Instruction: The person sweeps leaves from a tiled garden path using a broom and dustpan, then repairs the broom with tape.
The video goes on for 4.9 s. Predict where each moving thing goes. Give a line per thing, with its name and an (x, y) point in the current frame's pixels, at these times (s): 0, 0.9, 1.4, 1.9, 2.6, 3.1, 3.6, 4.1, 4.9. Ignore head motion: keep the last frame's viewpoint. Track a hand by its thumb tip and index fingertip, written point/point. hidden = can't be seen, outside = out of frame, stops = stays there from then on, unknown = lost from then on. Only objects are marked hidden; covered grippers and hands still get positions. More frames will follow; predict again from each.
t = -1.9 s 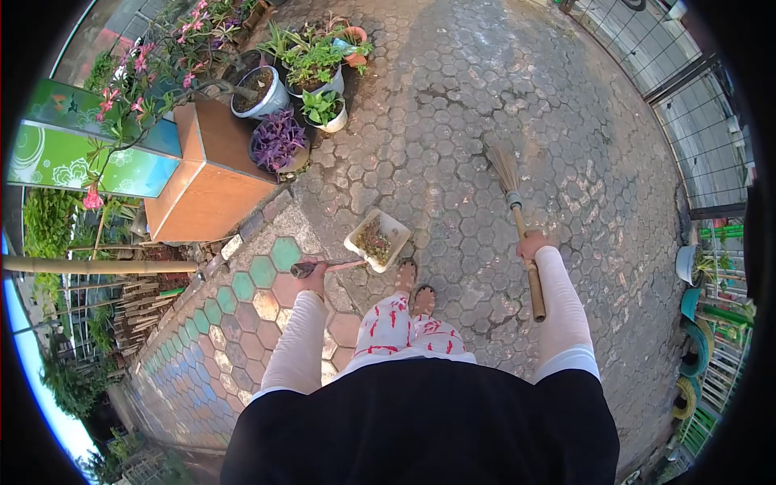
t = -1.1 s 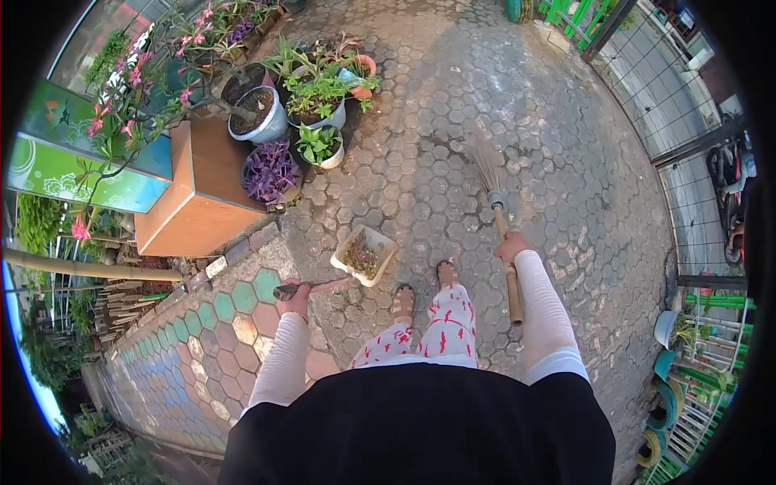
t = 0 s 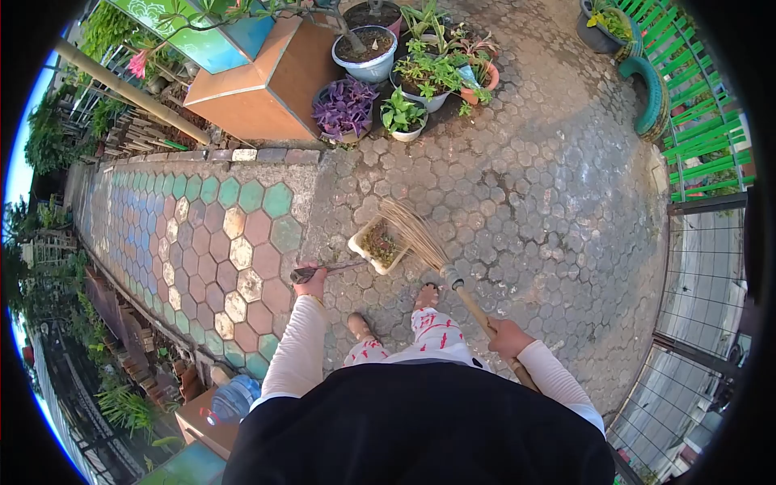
stick broom with bamboo handle: (461, 289) (354, 305) (310, 362) (252, 279) (203, 306) (215, 329) (199, 321) (194, 344) (230, 360)
white long-handled dustpan with leaves: (378, 245) (289, 309) (254, 350) (242, 368) (236, 372) (232, 368) (229, 373) (233, 389) (270, 420)
left hand: (321, 270)/(312, 266) (260, 351)/(253, 351) (249, 372)/(243, 373) (247, 407)/(243, 409) (253, 416)/(250, 420) (247, 407)/(246, 412) (252, 414)/(252, 420) (266, 435)/(266, 442) (301, 455)/(299, 459)
right hand: (491, 343)/(489, 322) (383, 350)/(384, 334) (344, 388)/(343, 373) (274, 301)/(276, 289) (226, 318)/(219, 299) (216, 314)/(218, 312) (208, 316)/(208, 313) (200, 331)/(196, 328) (245, 358)/(237, 350)

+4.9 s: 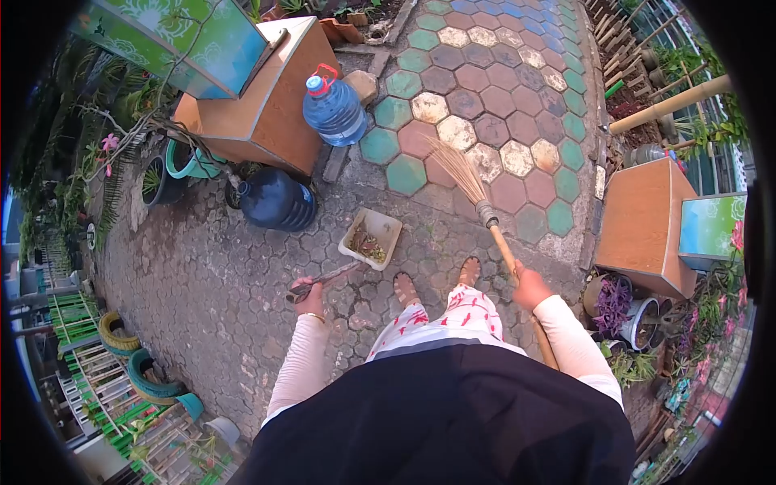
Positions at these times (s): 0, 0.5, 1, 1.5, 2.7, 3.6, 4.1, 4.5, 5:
stick broom with bamboo handle: (498, 236) (459, 322) (469, 341) (497, 386) (383, 397) (353, 421) (313, 420) (251, 372) (262, 387)
white long-handled dustpan with leaves: (370, 239) (374, 253) (384, 273) (376, 294) (336, 297) (313, 327) (292, 327) (259, 306) (251, 305)
left hand: (316, 285)/(307, 281) (308, 278)/(300, 270) (314, 274)/(309, 266) (305, 266)/(303, 256) (284, 261)/(283, 254) (271, 291)/(271, 286) (244, 280)/(243, 273) (235, 276)/(234, 271) (224, 273)/(223, 268)
right hand: (517, 290)/(518, 262) (483, 372)/(482, 344) (462, 376)/(469, 364) (467, 405)/(475, 399) (347, 415)/(368, 410) (324, 428)/(337, 425) (282, 428)/(295, 427) (232, 393)/(243, 390) (237, 395)/(247, 396)

